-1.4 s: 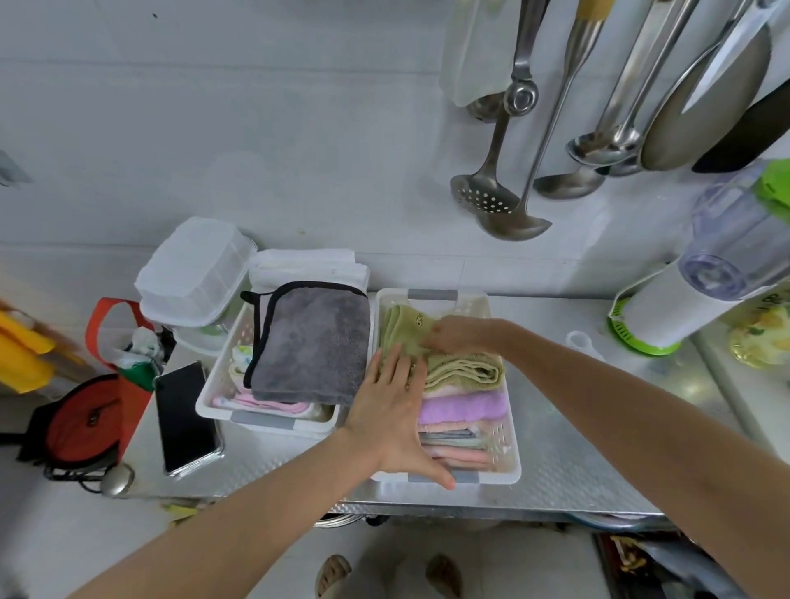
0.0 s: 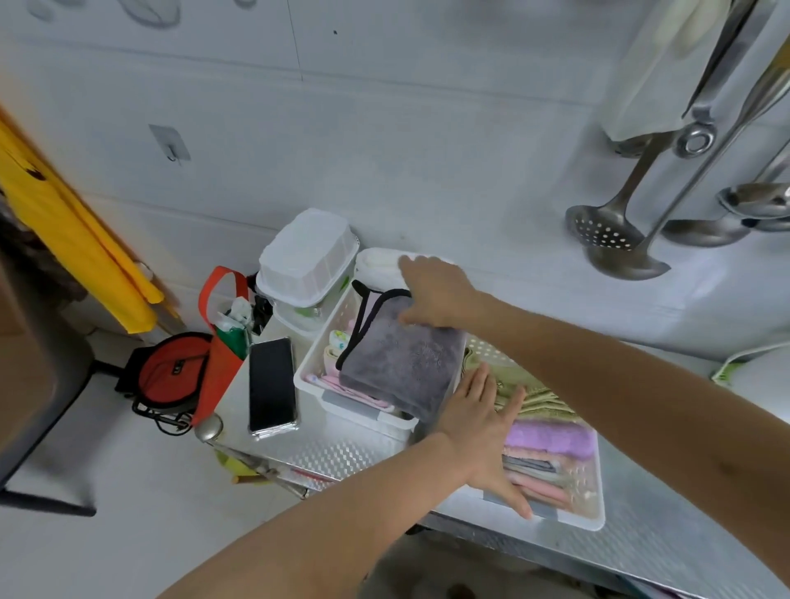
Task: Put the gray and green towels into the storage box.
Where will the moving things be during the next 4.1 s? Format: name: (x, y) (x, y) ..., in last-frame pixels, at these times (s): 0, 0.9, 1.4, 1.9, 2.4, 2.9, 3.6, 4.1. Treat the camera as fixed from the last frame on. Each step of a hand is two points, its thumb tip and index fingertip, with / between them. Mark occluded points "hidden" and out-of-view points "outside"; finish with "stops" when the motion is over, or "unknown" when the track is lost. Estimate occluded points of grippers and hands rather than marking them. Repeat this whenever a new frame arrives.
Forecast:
gray towel with black trim: (401, 352) (445, 283) (524, 346) (510, 364) (507, 370) (515, 363) (521, 322) (515, 331)
olive green towel: (521, 389) (521, 389) (521, 389) (521, 389) (521, 389) (521, 389) (517, 344) (515, 364)
left hand: (524, 510)/(519, 382) (525, 514)/(523, 383) (532, 511)/(531, 390) (532, 509)/(531, 391) (529, 511)/(523, 389) (531, 468)/(521, 369) (507, 350)/(514, 307) (509, 381)/(506, 326)
right hand: (397, 318)/(409, 280) (490, 283)/(475, 264) (550, 376)/(532, 352) (505, 352)/(513, 350) (491, 348)/(511, 358) (493, 340)/(502, 359) (529, 354)/(532, 311) (522, 371)/(532, 325)

